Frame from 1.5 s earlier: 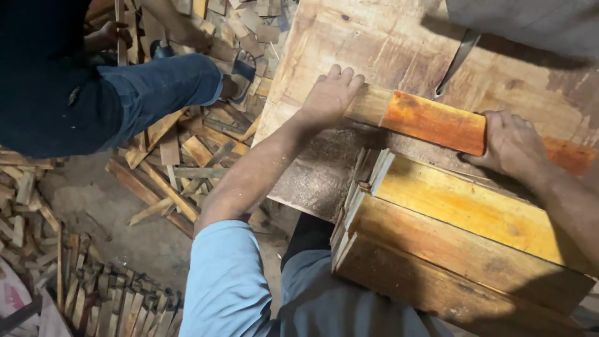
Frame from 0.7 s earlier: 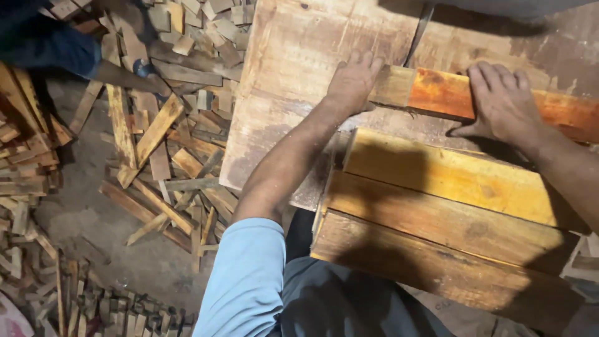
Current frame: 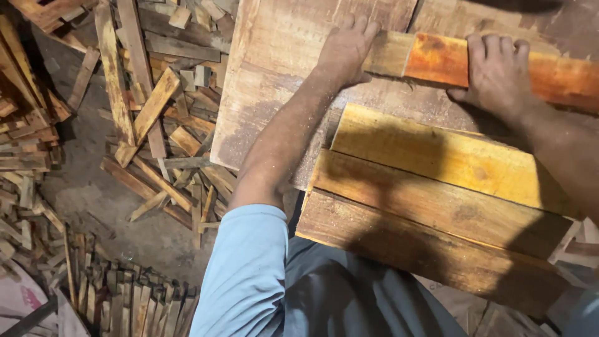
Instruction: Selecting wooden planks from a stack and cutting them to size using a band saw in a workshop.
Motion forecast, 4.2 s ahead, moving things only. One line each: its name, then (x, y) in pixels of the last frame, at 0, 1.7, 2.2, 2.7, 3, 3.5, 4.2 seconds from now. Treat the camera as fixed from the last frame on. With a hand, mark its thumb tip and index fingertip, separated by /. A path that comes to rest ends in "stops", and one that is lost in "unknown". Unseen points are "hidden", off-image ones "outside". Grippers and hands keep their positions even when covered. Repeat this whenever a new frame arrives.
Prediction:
bundle of orange-topped planks: (510, 73) (507, 41) (519, 29) (526, 1) (533, 19) (487, 84) (552, 116)
short brown wood block: (379, 52) hidden hidden outside (374, 22) (290, 111) (291, 101)
right hand: (451, 96)/(480, 45) (462, 72)/(498, 14) (470, 64)/(516, 5) (481, 33)/outside (459, 50)/outside (481, 88)/(488, 62) (528, 138)/(554, 83)

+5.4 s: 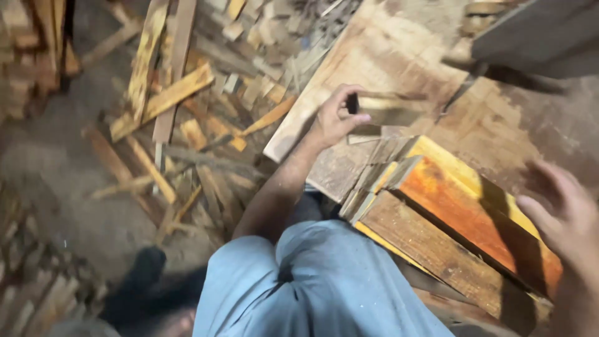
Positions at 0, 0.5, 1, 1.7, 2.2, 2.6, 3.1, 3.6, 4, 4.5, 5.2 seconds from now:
short brown wood block: (386, 108) (506, 153) (452, 138) (447, 143) (454, 140) (452, 137) (452, 124) (454, 120) (457, 112) (478, 97) (478, 135)
small pale wood piece: (363, 137) (363, 137) (357, 127) (355, 129) (356, 130) (356, 130) (356, 130) (356, 130) (358, 130) (357, 131) (361, 111)
left hand: (365, 119)/(360, 91) (408, 119)/(408, 74) (352, 145)/(355, 118) (351, 144)/(353, 118) (350, 146)/(354, 120) (351, 145)/(354, 120) (351, 145)/(354, 119) (351, 144)/(354, 117) (352, 145)/(355, 118) (348, 147)/(352, 121) (345, 130)/(355, 110)
right hand: (514, 199)/(529, 164) (512, 170)/(519, 144) (459, 142)/(454, 137) (463, 153)/(461, 159) (448, 163)/(469, 126) (449, 157)/(465, 125) (446, 145)/(466, 115) (448, 140)/(472, 107) (449, 134)/(473, 103) (470, 111)/(488, 95) (473, 147)/(480, 120)

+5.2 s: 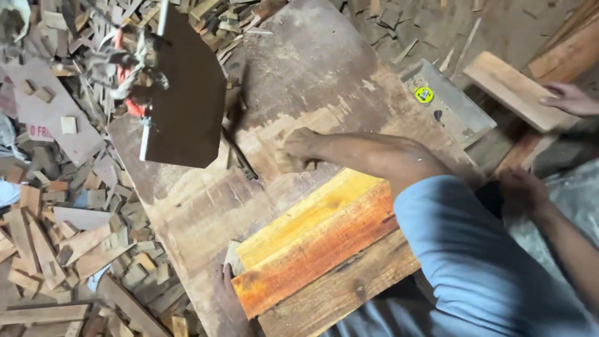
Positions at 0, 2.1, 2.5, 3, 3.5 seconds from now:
bundle of orange-topped planks: (323, 245) (323, 245) (323, 245) (349, 231) (316, 188)
left hand: (243, 280)/(227, 267) outside (193, 319)/(206, 279) (258, 314)/(249, 300) (228, 280)/(218, 265)
right hand: (301, 165)/(280, 152) (502, 294)/(497, 280) (550, 336)/(512, 288) (436, 206)/(432, 169) (410, 148)/(397, 124)

